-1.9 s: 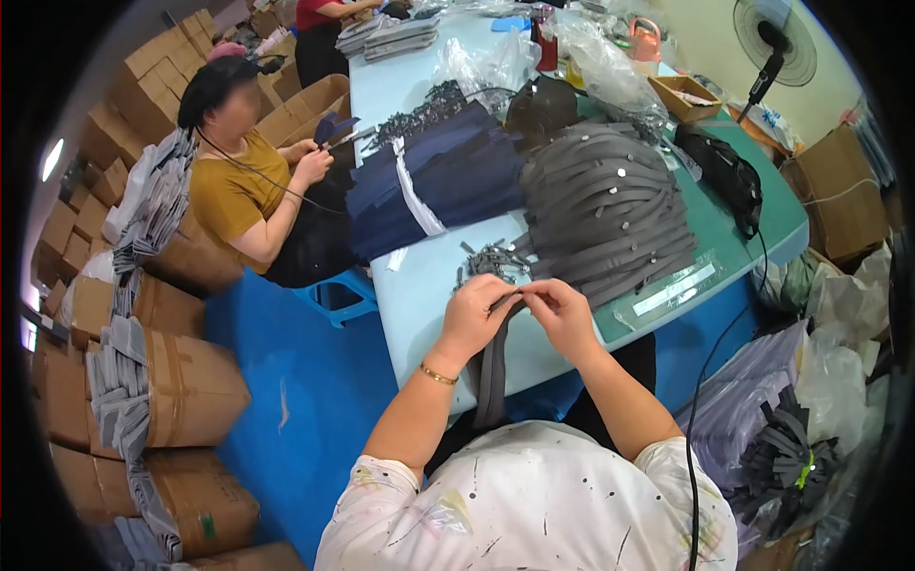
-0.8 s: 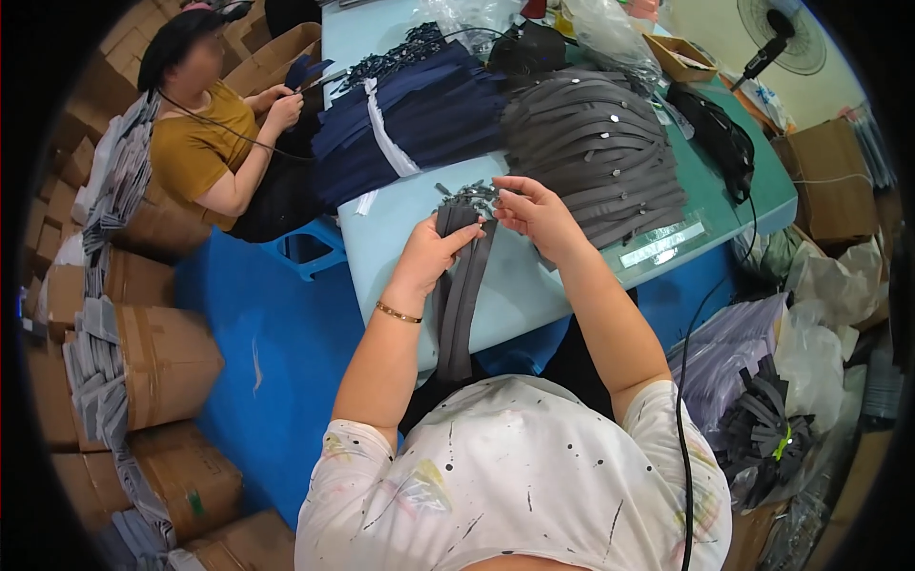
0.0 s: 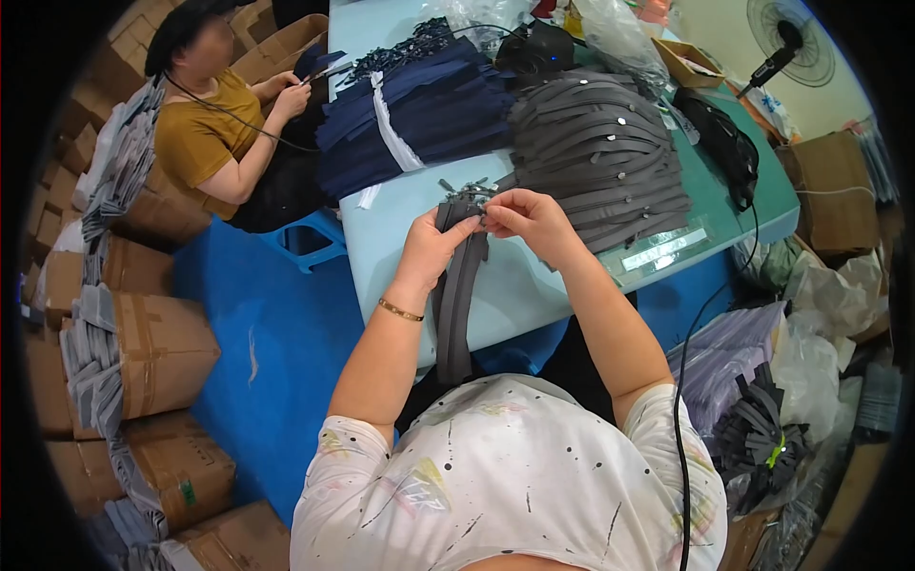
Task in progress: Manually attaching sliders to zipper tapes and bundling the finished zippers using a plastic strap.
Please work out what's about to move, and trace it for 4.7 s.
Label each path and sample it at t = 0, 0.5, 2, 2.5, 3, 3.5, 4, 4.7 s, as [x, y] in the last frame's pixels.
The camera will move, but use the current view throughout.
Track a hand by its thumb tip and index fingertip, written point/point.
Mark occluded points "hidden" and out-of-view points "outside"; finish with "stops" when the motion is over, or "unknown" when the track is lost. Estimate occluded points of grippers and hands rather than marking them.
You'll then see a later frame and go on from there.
grey zipper tape: [462, 297] [460, 294] [476, 296] [480, 294] [483, 294] [487, 294] [483, 297] [480, 304]
left hand: [477, 218]/[475, 215] [479, 224]/[476, 216] [471, 219]/[470, 200] [473, 224]/[465, 222] [475, 227]/[470, 227] [484, 232]/[479, 233] stops
right hand: [492, 209]/[485, 207] [492, 219]/[481, 206] [483, 218]/[483, 216] [484, 228]/[474, 210] [487, 223]/[477, 206] [489, 227]/[480, 208] [488, 229]/[483, 217] [493, 235]/[492, 224]

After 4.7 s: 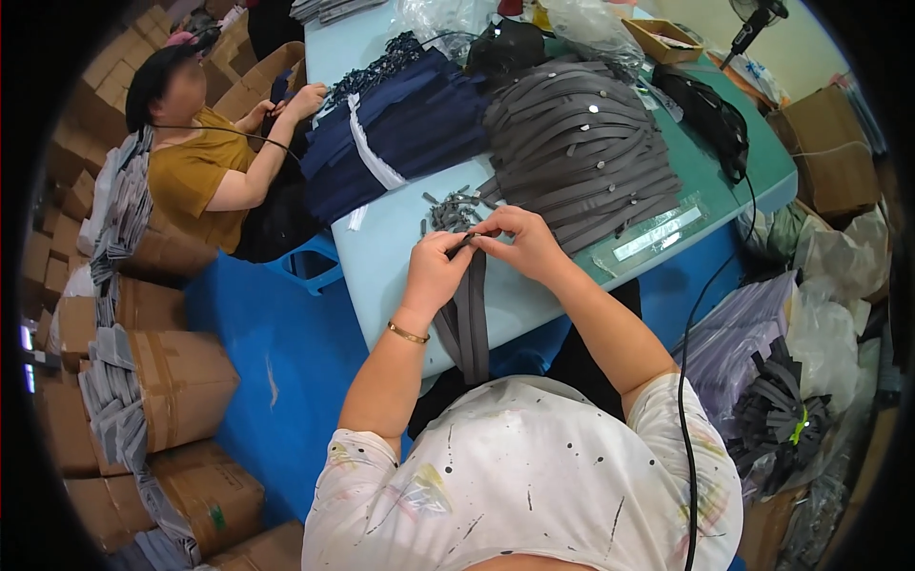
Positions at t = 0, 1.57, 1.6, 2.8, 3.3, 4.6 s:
grey zipper tape: [476, 311] [464, 315] [461, 317] [479, 309] [547, 216] [547, 216]
grey zipper tape: [455, 317] [448, 322] [445, 323] [454, 327] [456, 319] [473, 341]
metal zipper slider: [469, 237] hidden hidden hidden [542, 217] [542, 217]
left hand: [470, 247]/[469, 239] [474, 247]/[476, 241] [470, 246]/[474, 239] [503, 270]/[498, 273] [471, 232]/[478, 220] [484, 307]/[492, 300]
right hand: [480, 242]/[478, 232] [482, 246]/[486, 236] [478, 250]/[482, 239] [531, 240]/[524, 240] [603, 160]/[622, 136] [486, 300]/[476, 289]

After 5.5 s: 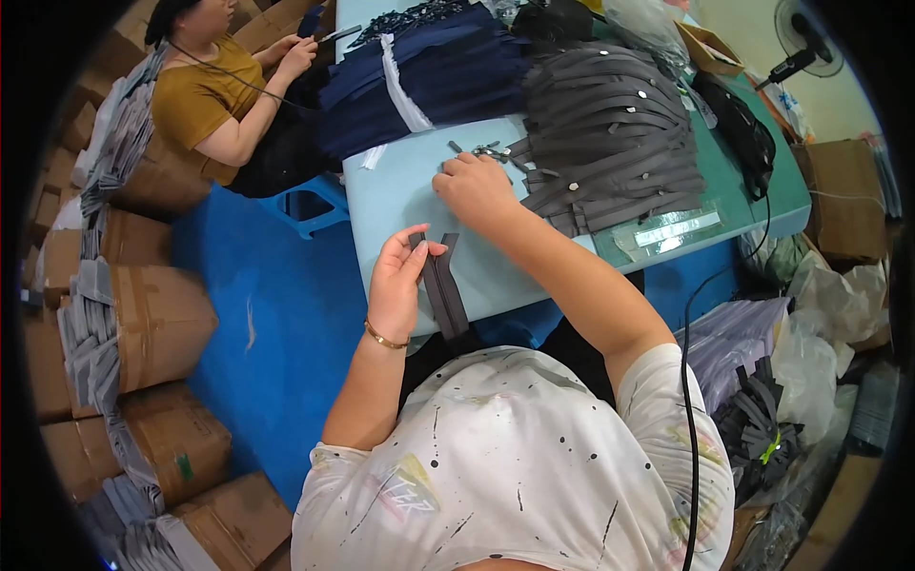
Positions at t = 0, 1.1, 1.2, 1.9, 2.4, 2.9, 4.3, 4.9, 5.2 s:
grey zipper tape: [445, 297] [466, 292] [468, 291] [458, 302] [471, 275] [481, 274] [482, 283] stops
metal zipper slider: hidden [482, 207] [482, 217] [477, 240] [464, 211] [462, 200] [478, 226] stops
left hand: [422, 243]/[433, 235] [469, 237]/[472, 230] [471, 238]/[473, 229] [474, 252]/[472, 248] [454, 224]/[452, 203] [446, 210]/[447, 191] [468, 238]/[470, 229] [481, 246]/[486, 247] [481, 248]/[486, 250]
right hand: [448, 194]/[441, 187] [490, 220]/[484, 195] [489, 220]/[481, 205] [490, 238]/[483, 228] [474, 221]/[472, 202] [474, 211]/[471, 201] [486, 236]/[474, 217] stops

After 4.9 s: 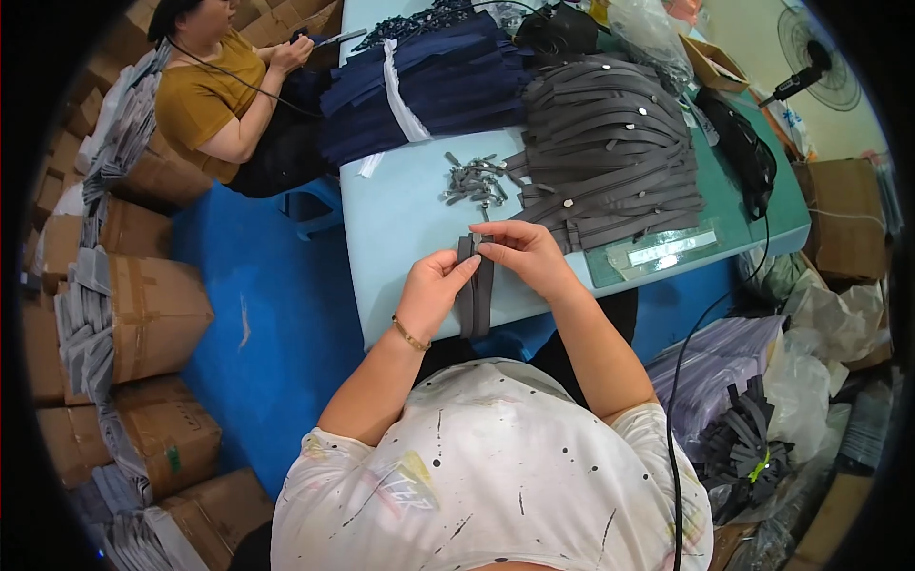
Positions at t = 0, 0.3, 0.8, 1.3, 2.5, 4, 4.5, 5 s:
grey zipper tape: [476, 297] [477, 298] [476, 298] [476, 301] [475, 314] [478, 312] [477, 319] [472, 312]
metal zipper slider: [476, 238] [477, 241] [475, 246] [475, 249] [477, 267] [485, 270] [486, 272] [486, 264]
left hand: [474, 260]/[479, 261] [474, 262]/[479, 264] [474, 263]/[476, 271] [477, 266]/[478, 275] [473, 276]/[477, 270] [483, 286]/[485, 284] [486, 290]/[490, 286] [476, 279]/[481, 282]
right hand: [485, 250]/[474, 231] [483, 253]/[473, 231] [483, 254]/[474, 236] [484, 259]/[474, 241] [485, 271]/[482, 264] [499, 274]/[496, 266] [503, 279]/[499, 270] [500, 279]/[492, 258]

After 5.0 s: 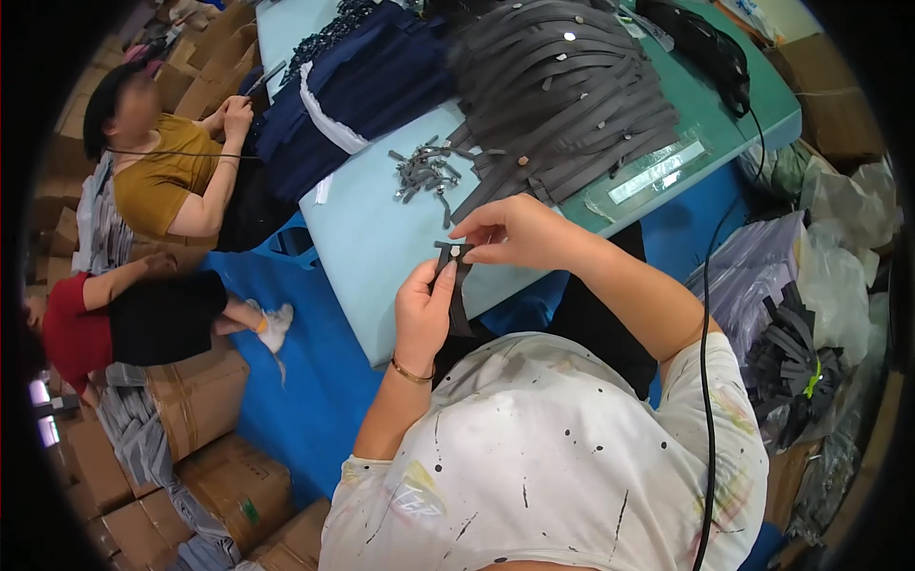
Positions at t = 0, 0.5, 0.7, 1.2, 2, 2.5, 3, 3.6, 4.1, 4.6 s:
grey zipper tape: [457, 303] [459, 300] [465, 301] [516, 227] [550, 161] [497, 225] [538, 234] [523, 225] [535, 218] [555, 222]
handful of grey zipper sliders: [425, 170] [425, 170] [425, 170] [425, 170] [425, 170] [425, 170] [420, 207] [420, 85] [510, 40] [657, 54]
metal zipper slider: [455, 251] [461, 258] [466, 262] [568, 159] hidden hidden hidden hidden hidden hidden
left hand: [453, 269]/[460, 269] [458, 272]/[463, 273] [465, 276]/[464, 269] [493, 269]/[487, 271] [534, 162]/[534, 153] [559, 210]/[560, 192] [577, 239]/[577, 218] [574, 219]/[576, 207] [541, 232]/[559, 213] [525, 228]/[534, 221]
right hand: [473, 262]/[460, 243] [469, 266]/[468, 255] [476, 262]/[472, 254] [568, 166]/[562, 166] [625, 118]/[637, 106] [500, 171]/[475, 140] [432, 231]/[415, 224] [411, 73]/[419, 88] [497, 11]/[498, 25] [642, 22]/[640, 33]

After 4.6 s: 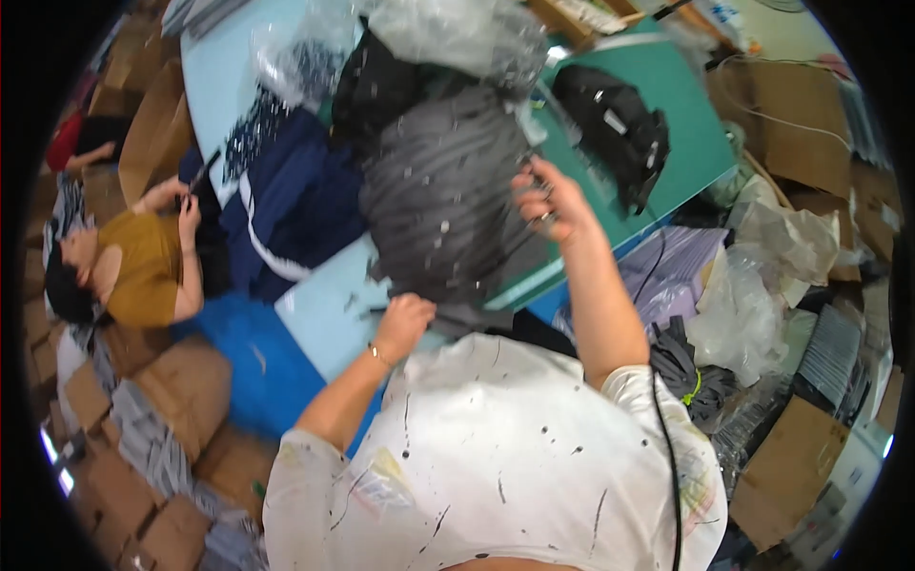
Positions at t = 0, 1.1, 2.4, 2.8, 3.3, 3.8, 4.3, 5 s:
handful of grey zipper sliders: [538, 197] [537, 226] [560, 205] [521, 213] [508, 193] [493, 171] [416, 246] [377, 291]
left hand: [426, 324]/[432, 318] [415, 322]/[413, 305] [365, 290]/[356, 290] [350, 294]/[345, 296] [349, 306]/[344, 310] [348, 311]/[346, 313] [408, 247]/[418, 228] [352, 271]/[353, 240]
right hand: [533, 159]/[528, 171] [525, 189]/[523, 203] [537, 173]/[540, 186] [492, 180]/[500, 196] [478, 165]/[485, 179] [464, 145]/[472, 158] [359, 204]/[369, 211] [373, 304]/[350, 288]

